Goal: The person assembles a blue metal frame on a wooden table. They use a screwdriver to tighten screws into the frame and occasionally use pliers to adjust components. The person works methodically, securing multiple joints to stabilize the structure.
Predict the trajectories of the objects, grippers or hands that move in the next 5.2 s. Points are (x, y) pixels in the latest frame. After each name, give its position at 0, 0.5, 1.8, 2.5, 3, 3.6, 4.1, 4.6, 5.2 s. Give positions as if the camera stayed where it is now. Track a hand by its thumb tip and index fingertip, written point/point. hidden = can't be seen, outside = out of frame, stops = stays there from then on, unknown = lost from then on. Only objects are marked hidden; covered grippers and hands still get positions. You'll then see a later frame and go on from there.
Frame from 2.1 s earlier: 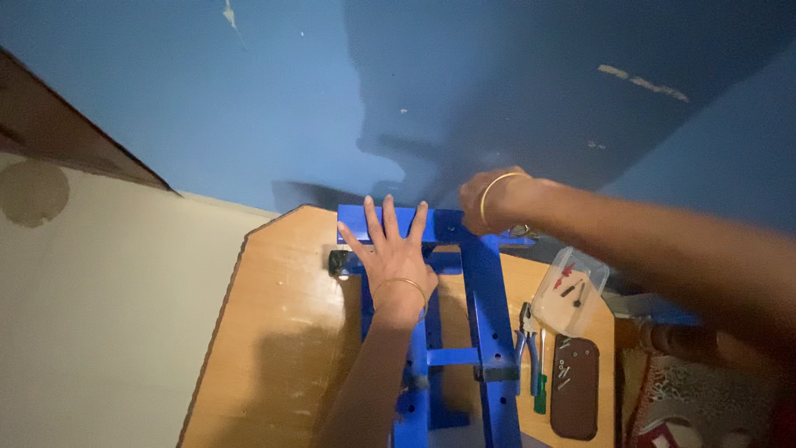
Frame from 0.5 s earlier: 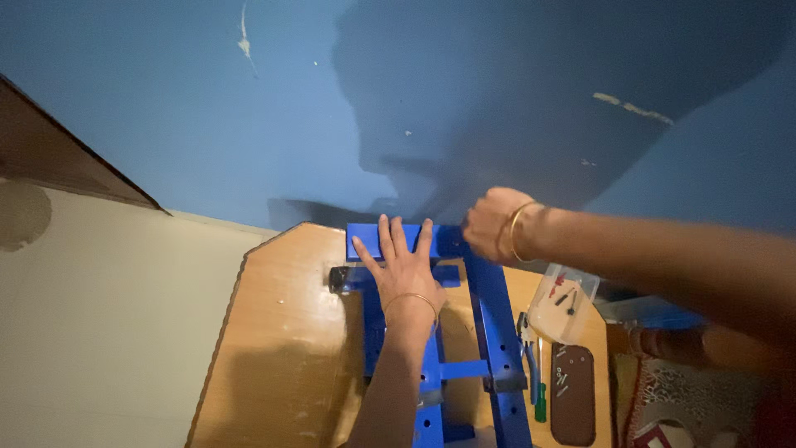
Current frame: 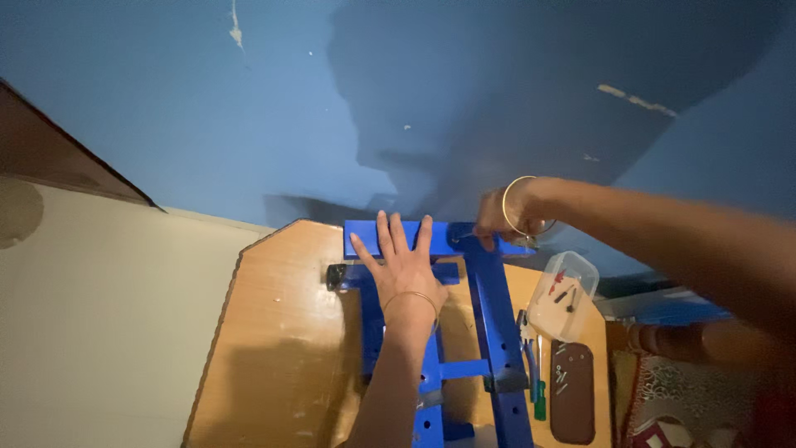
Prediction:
blue metal frame: (458, 336) (459, 332) (461, 336) (457, 331) (462, 335) (461, 334) (461, 337) (466, 345) (472, 344)
yellow-handled screwdriver: (473, 235) (466, 235) (473, 236) (468, 234) (469, 235) (474, 234) (474, 234) (473, 235) (498, 227)
right hand: (485, 239)/(494, 247) (495, 240)/(494, 241) (493, 236)/(488, 238) (494, 244)/(490, 228) (495, 240)/(499, 234) (487, 246)/(504, 247) (496, 236)/(507, 226) (499, 236)/(475, 229) (502, 236)/(504, 225)

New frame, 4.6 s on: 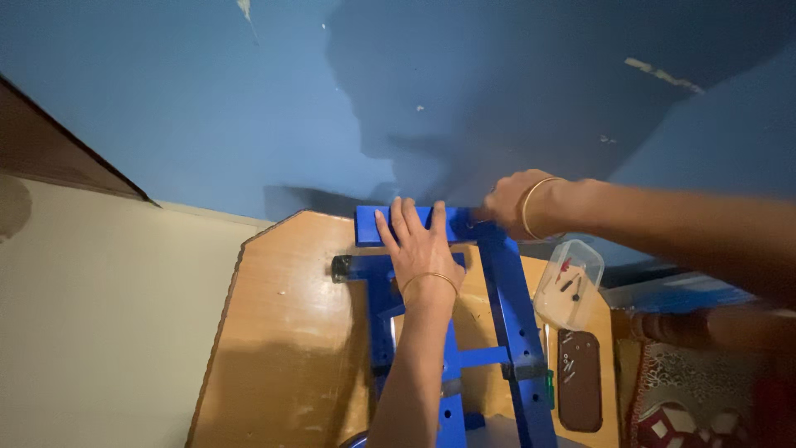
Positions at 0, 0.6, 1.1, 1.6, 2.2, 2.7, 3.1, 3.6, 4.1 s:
blue metal frame: (473, 329) (479, 328) (480, 328) (478, 327) (482, 324) (482, 316) (483, 316) (483, 322) (484, 324)
yellow-handled screwdriver: (478, 220) (503, 212) (507, 215) (496, 217) (492, 224) (493, 224) (497, 220) hidden hidden
left hand: (454, 263)/(437, 201) (453, 266)/(441, 203) (449, 262)/(443, 203) (451, 263)/(441, 202) (464, 261)/(448, 205) (485, 248)/(463, 214) stops
right hand: (504, 221)/(479, 215) (507, 220)/(508, 210) (501, 227)/(510, 216) (501, 219)/(517, 213) (508, 222)/(518, 226) (520, 233)/(526, 234) (521, 231)/(532, 235) (512, 230)/(519, 226) (506, 227)/(510, 228)

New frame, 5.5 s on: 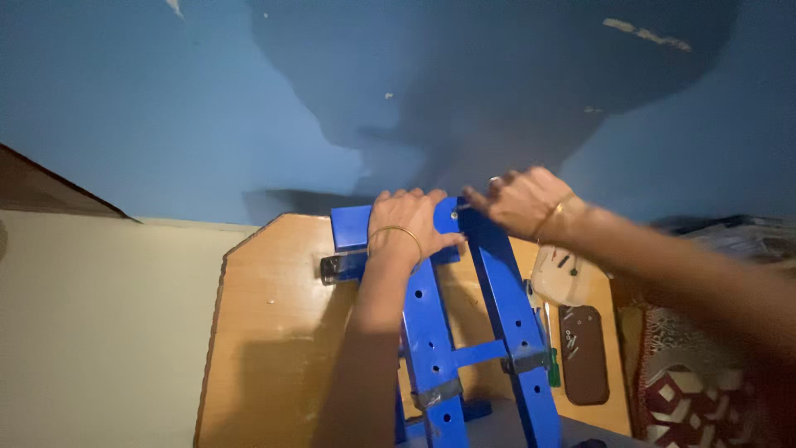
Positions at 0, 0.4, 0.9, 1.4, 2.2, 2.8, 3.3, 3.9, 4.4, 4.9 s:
yellow-handled screwdriver: (473, 204) (519, 235) (485, 211) (477, 196) (465, 203) (465, 207) (457, 211) stops
left hand: (460, 243)/(441, 199) (450, 222)/(451, 205) (440, 239)/(425, 193) (437, 238)/(423, 195) (439, 238)/(420, 196) (446, 241)/(413, 197) (448, 243)/(411, 199) stops
right hand: (499, 208)/(475, 185) (522, 261)/(514, 224) (485, 214)/(495, 206) (476, 206)/(487, 196) (463, 203)/(493, 212) (468, 212)/(494, 219) (474, 217)/(485, 210) (472, 220)/(478, 214) (487, 226)/(485, 219) (479, 223)/(486, 211)

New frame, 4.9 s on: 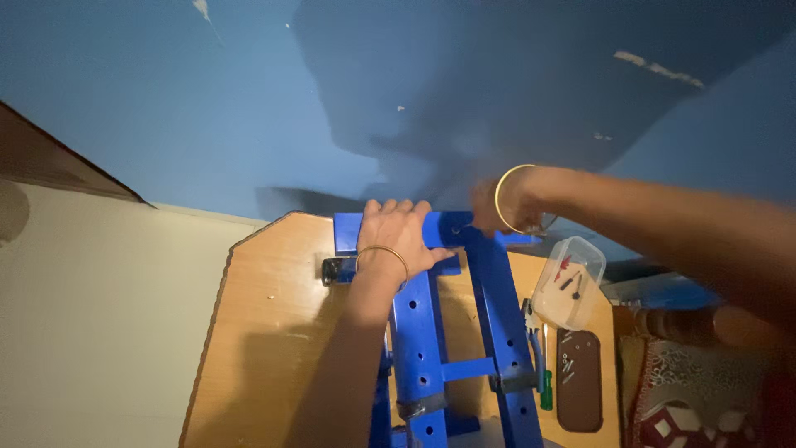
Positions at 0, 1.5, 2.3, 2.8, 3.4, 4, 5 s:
blue metal frame: (458, 333) (463, 335) (457, 332) (460, 338) (459, 336) (454, 341) (430, 329)
yellow-handled screwdriver: (469, 227) (474, 220) (471, 221) hidden hidden (467, 222) (412, 215)
left hand: (453, 253)/(423, 211) (453, 255)/(427, 212) (448, 220)/(448, 218) (456, 222)/(455, 221) (455, 221)/(459, 216) (454, 221)/(448, 217) (381, 236)/(400, 210)
right hand: (491, 234)/(498, 223) (484, 220)/(490, 217) (482, 226)/(498, 219) (484, 220)/(466, 219) (491, 224)/(484, 214) (497, 231)/(508, 234) (451, 289)/(498, 246)

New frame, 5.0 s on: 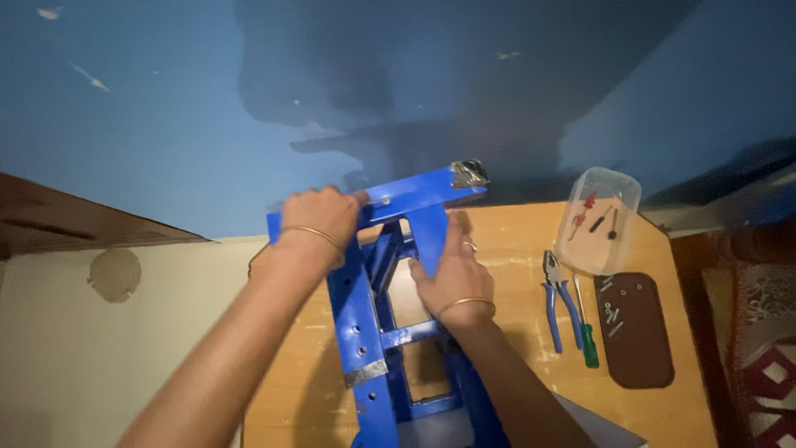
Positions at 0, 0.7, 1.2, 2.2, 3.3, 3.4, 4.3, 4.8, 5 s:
yellow-handled screwdriver: (368, 203) (377, 203) (382, 204) (390, 206) hidden hidden (330, 194) (365, 173) hidden
left hand: (338, 229)/(356, 201) (364, 207)/(351, 209) (376, 201)/(369, 201) (385, 226)/(363, 210) (377, 231)/(373, 210) (380, 227)/(374, 207) (388, 214)/(380, 214) (414, 200)/(412, 192) (423, 215)/(425, 206)
right hand: (413, 266)/(461, 213) (416, 264)/(457, 219) (417, 262)/(457, 218) (420, 263)/(462, 219) (421, 269)/(463, 224) (421, 268)/(464, 223) (425, 246)/(476, 194) (362, 178)/(373, 167) (377, 186)/(380, 171)

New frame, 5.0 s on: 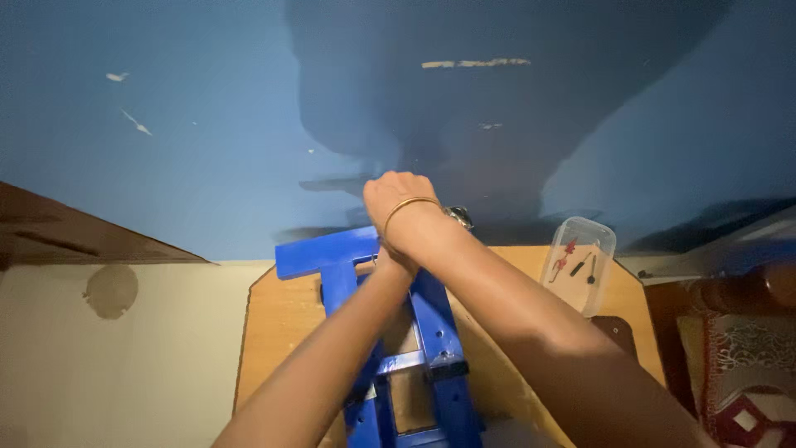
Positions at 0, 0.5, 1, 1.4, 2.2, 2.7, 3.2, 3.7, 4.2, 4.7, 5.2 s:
yellow-handled screwdriver: hidden hidden hidden hidden hidden hidden (408, 231) (389, 230) (386, 232) (393, 231) (410, 226)
left hand: (420, 250)/(422, 241) (403, 251)/(397, 224) (398, 241)/(392, 228) (393, 248)/(385, 222) (398, 244)/(391, 224) (396, 247)/(392, 214) (390, 256)/(382, 226) (394, 255)/(383, 218) (396, 256)/(390, 225) (398, 257)/(391, 226) (405, 254)/(388, 218)
right hand: (381, 226)/(384, 212) (388, 236)/(388, 213) (374, 238)/(372, 224) (385, 242)/(387, 231) (389, 239)/(396, 234) (408, 230)/(411, 223) (412, 240)/(419, 221) (393, 233)/(406, 215) (400, 230)/(407, 210) (397, 237)/(410, 221) (409, 235)/(425, 218)

